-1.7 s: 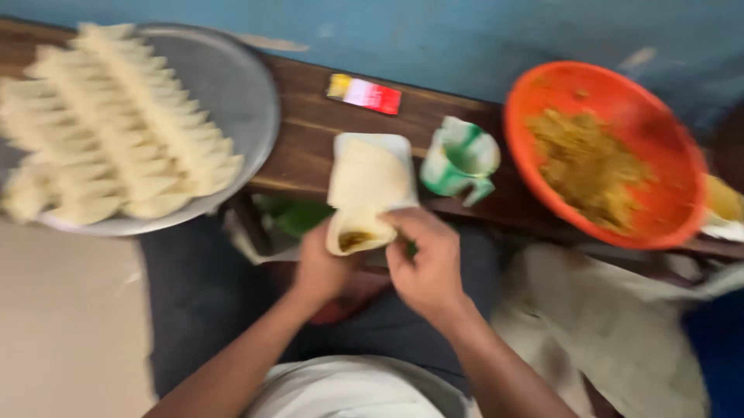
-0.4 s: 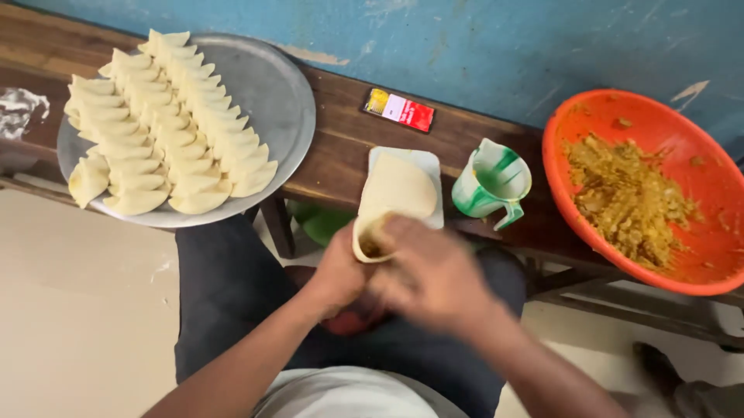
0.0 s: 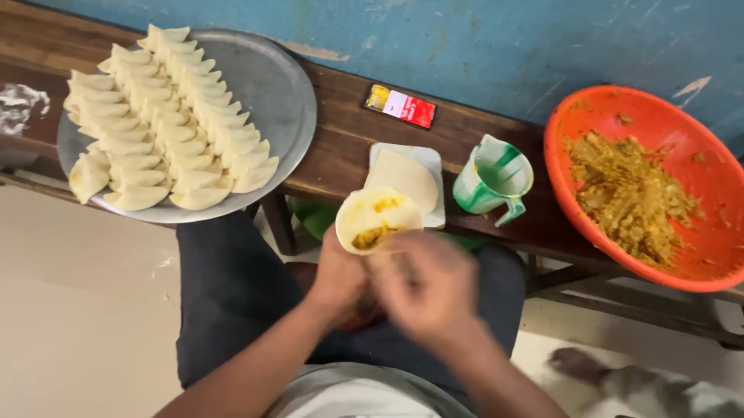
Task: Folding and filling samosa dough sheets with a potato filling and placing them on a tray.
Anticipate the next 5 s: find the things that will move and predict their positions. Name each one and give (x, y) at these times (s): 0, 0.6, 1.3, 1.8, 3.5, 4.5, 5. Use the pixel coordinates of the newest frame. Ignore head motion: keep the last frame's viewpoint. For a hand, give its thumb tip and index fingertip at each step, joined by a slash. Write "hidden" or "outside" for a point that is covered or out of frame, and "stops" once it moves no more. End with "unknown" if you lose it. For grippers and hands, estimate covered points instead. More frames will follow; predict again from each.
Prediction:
samosa dough wrapper: (377, 221) (379, 242) (392, 244) (391, 252) (408, 275) (392, 208) (54, 129)
left hand: (394, 249)/(389, 212) (406, 269)/(408, 214) (415, 270)/(420, 254) (415, 261)/(417, 266) (362, 216)/(443, 214) (323, 196)/(327, 187) unknown
right hand: (380, 266)/(389, 245) (404, 248)/(392, 231) (386, 254)/(395, 224) (382, 233)/(386, 232) (429, 293)/(442, 186) (402, 205)/(398, 192) (68, 140)/(49, 125)

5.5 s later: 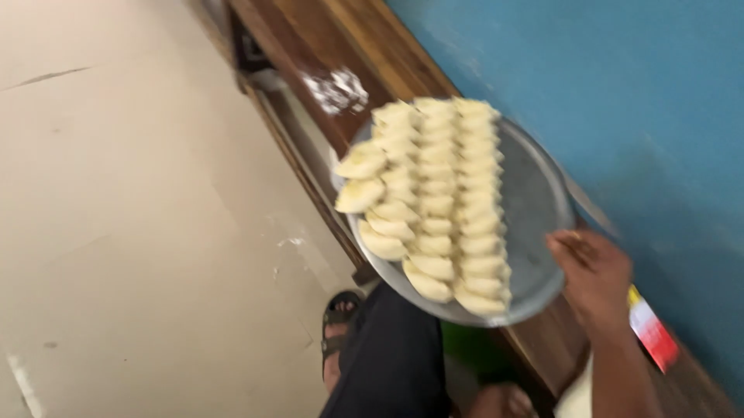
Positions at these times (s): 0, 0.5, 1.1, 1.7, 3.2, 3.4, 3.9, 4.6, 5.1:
samosa dough wrapper: (577, 397) (577, 397) outside outside outside outside outside outside outside
right hand: (553, 244)/(557, 236) (662, 396)/(664, 388) (660, 398)/(664, 395) outside outside outside outside outside outside

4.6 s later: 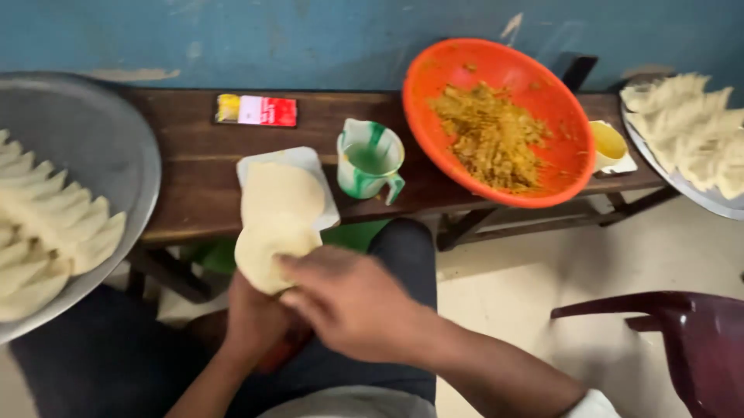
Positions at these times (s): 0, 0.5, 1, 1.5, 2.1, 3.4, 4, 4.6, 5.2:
samosa dough wrapper: (276, 252) (300, 281) (303, 277) (303, 272) (331, 221) (246, 254) (276, 282) (256, 264) (248, 278)
handful of potato filling: hidden hidden hidden hidden (473, 99) (244, 266) (277, 293) (261, 277) (242, 267)
left hand: (301, 277)/(292, 241) (322, 308)/(308, 270) (327, 305)/(322, 275) (325, 299)/(319, 268) (346, 247)/(333, 197) (278, 267)/(261, 237) (294, 302)/(284, 277) (284, 292)/(269, 259) (293, 286)/(287, 253)
right hand: (304, 282)/(301, 259) (473, 149)/(473, 140) (472, 173)/(474, 179) (470, 169)/(480, 180) (504, 102)/(491, 97) (272, 290)/(240, 267) (441, 128)/(453, 112) (335, 163)/(357, 169) (242, 354)/(235, 273)

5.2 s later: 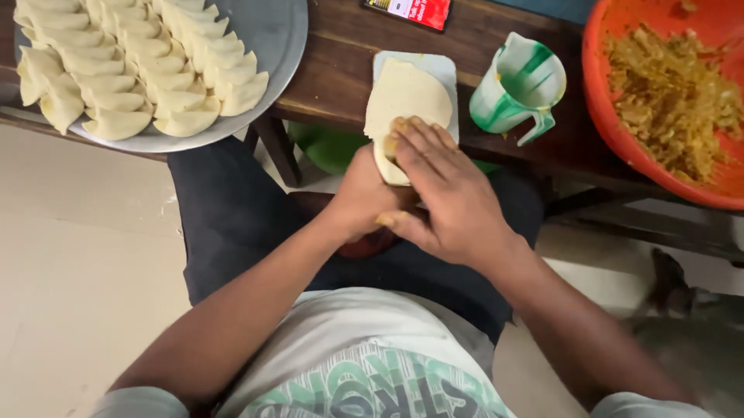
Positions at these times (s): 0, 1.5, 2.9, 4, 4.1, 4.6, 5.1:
samosa dough wrapper: (393, 160) (404, 165) (407, 194) (375, 172) (392, 182) (397, 189) (404, 207)
left hand: (423, 186)/(427, 152) (421, 197)/(430, 175) (408, 208)/(429, 168) (334, 109)/(399, 99) (351, 113)/(427, 108) (342, 111)/(455, 109) (344, 137)/(442, 150)
right hand: (378, 223)/(395, 146) (405, 174)/(417, 161) (436, 183)/(444, 181) (434, 164)/(444, 128) (438, 171)/(472, 102) (486, 152)/(461, 49) (512, 55)/(461, 9)

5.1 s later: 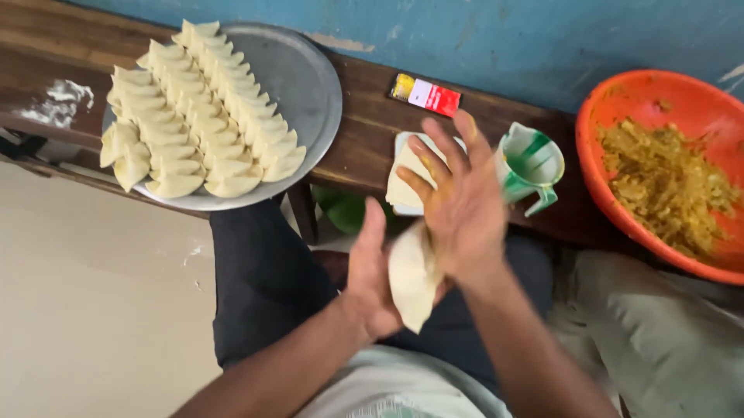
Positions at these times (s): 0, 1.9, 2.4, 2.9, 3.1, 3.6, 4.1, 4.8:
samosa dough wrapper: (413, 274) (252, 150) (59, 131) (109, 132) stops
samosa dough wrapper: (408, 174) (408, 174) (408, 174) (408, 174) (408, 174) (423, 189) (393, 250) (427, 223)
right hand: (498, 159)/(459, 121) (262, 126)/(255, 121) (65, 125)/(53, 115) (318, 89)/(318, 83) (452, 128)/(458, 116) (421, 160)/(426, 153) (394, 251)/(391, 234) (369, 325)/(377, 232)

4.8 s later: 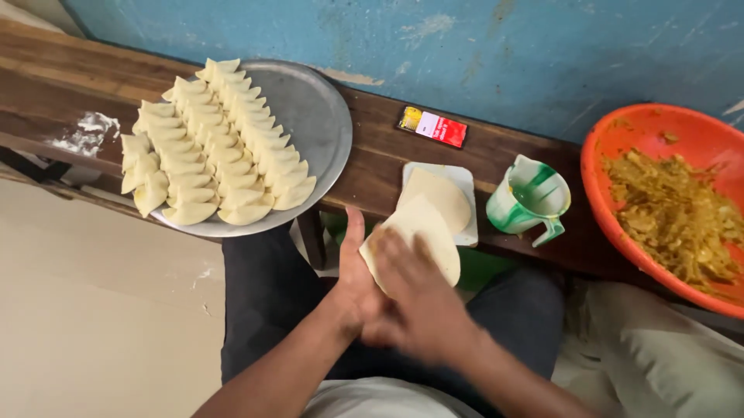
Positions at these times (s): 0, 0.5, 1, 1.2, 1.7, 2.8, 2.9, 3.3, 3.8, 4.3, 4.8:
samosa dough wrapper: (416, 242) (409, 252) (427, 272) (436, 259) (454, 264) (427, 305) (421, 296) (425, 289) (431, 287) (476, 246) (433, 238)
handful of potato filling: hidden hidden hidden hidden hidden hidden hidden hidden (702, 256) (660, 165) (430, 243)
left hand: (345, 208)/(419, 216) (341, 208)/(429, 213) (413, 236)/(443, 242) (392, 199)/(425, 168) (449, 252)/(468, 239) (450, 319)/(449, 273) (446, 311)/(444, 269) (449, 308)/(444, 266) (453, 308)/(448, 268) (494, 267)/(498, 220) (446, 263)/(442, 220)
right hand: (363, 336)/(372, 249) (482, 232)/(437, 223) (478, 266)/(454, 262) (472, 265)/(458, 247) (475, 259)/(471, 250) (655, 214)/(663, 211) (648, 235)/(654, 237) (635, 225)/(639, 253) (712, 215)/(689, 240) (707, 182)/(691, 158) (451, 268)/(442, 252)

